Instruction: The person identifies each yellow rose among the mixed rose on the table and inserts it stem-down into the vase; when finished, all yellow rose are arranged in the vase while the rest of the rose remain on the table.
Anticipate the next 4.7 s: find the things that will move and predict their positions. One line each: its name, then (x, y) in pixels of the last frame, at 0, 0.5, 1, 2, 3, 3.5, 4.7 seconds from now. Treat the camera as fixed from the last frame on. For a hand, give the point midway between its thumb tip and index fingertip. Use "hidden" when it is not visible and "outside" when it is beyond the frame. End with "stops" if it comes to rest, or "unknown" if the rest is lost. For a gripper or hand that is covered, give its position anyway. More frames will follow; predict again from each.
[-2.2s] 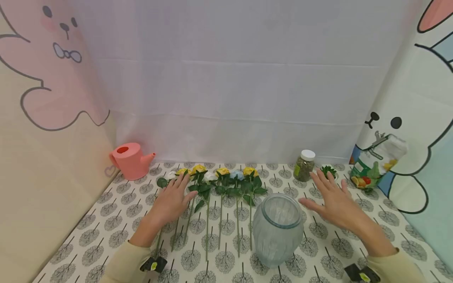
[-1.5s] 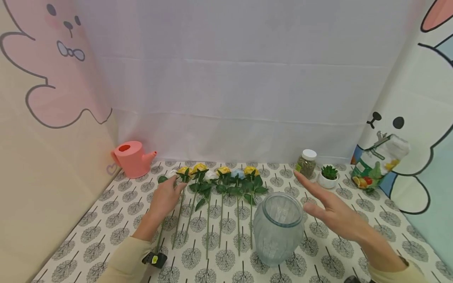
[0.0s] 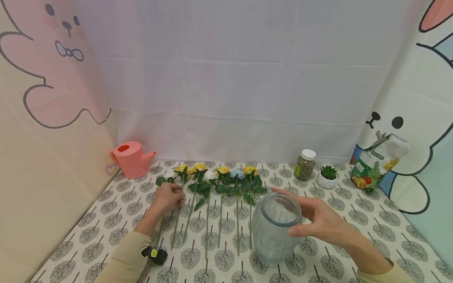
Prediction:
yellow rose with bare stem: (180, 197) (183, 192) (189, 178) (209, 145) (250, 176) (261, 188) (270, 200)
left hand: (182, 192) (183, 180) (186, 166) (193, 130) (244, 165) (256, 176) (266, 188)

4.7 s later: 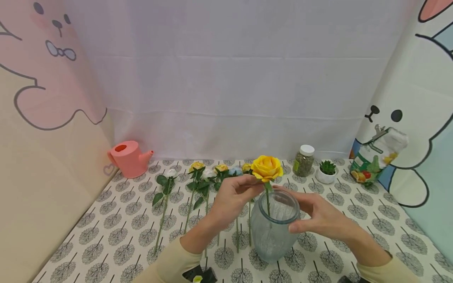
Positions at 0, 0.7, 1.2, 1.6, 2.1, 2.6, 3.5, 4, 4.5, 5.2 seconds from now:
leafy yellow rose: (193, 195) (193, 195) (193, 195) (192, 194) (190, 194) (187, 188) (190, 173) (191, 168) (198, 167) (229, 174)
left hand: (264, 185) (195, 158) (190, 175) (194, 177) (192, 177) (189, 166) (177, 147) (165, 142) (170, 146) (211, 161)

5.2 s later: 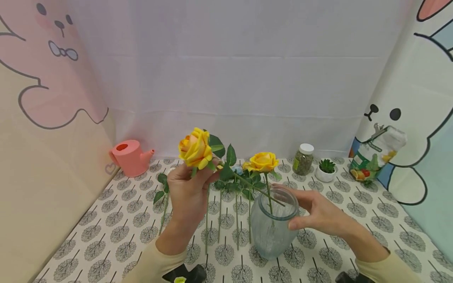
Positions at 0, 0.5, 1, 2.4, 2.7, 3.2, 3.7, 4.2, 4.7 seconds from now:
leafy yellow rose: (228, 169) (246, 178) (261, 186) (270, 194) stops
left hand: (211, 159) (233, 166) (250, 166) (266, 176) (266, 180) (266, 182) (249, 170) (229, 160) (221, 171)

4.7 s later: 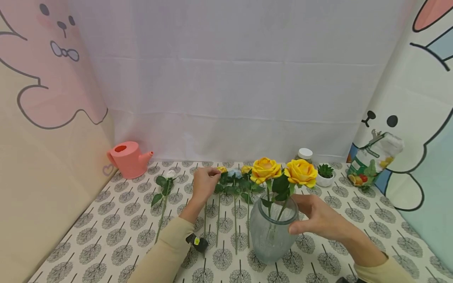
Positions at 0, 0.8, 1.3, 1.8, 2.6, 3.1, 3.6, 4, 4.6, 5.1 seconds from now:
leafy yellow rose: (219, 197) (219, 197) (216, 196) (214, 189) (218, 183) (220, 176) (208, 160) (201, 160) (218, 171) (228, 176)
left hand: (220, 173) (220, 185) (218, 180) (215, 170) (215, 160) (208, 149) (185, 137) (172, 143) (198, 159) (210, 164)

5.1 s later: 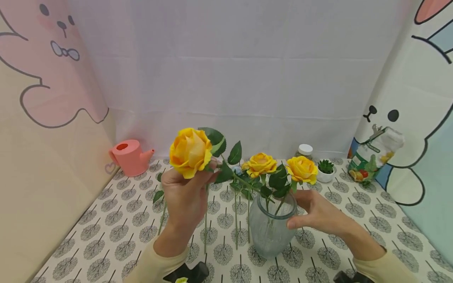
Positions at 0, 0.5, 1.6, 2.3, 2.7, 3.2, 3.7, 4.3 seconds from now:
leafy yellow rose: (226, 172) (242, 174) (264, 188) (268, 191) stops
left hand: (209, 160) (229, 162) (258, 173) (266, 180) (265, 183) (261, 179) (248, 167) (248, 175)
right hand: (279, 207) (279, 207) (286, 201) (285, 207) (286, 210) (285, 213) stops

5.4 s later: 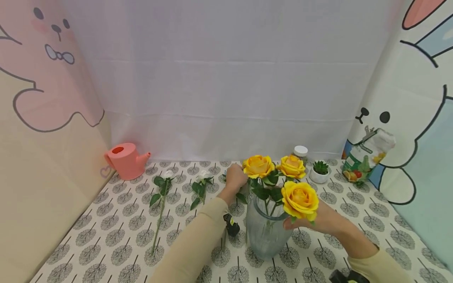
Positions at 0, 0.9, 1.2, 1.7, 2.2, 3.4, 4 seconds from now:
leafy yellow rose: (244, 197) (228, 180) (214, 170) (180, 153) (216, 164) hidden hidden
left hand: (244, 176) (223, 154) (204, 145) (154, 135) (192, 146) (231, 153) (244, 162)
right hand: (282, 214) (282, 215) (283, 214) (281, 212) (282, 212) (281, 206) (283, 201)

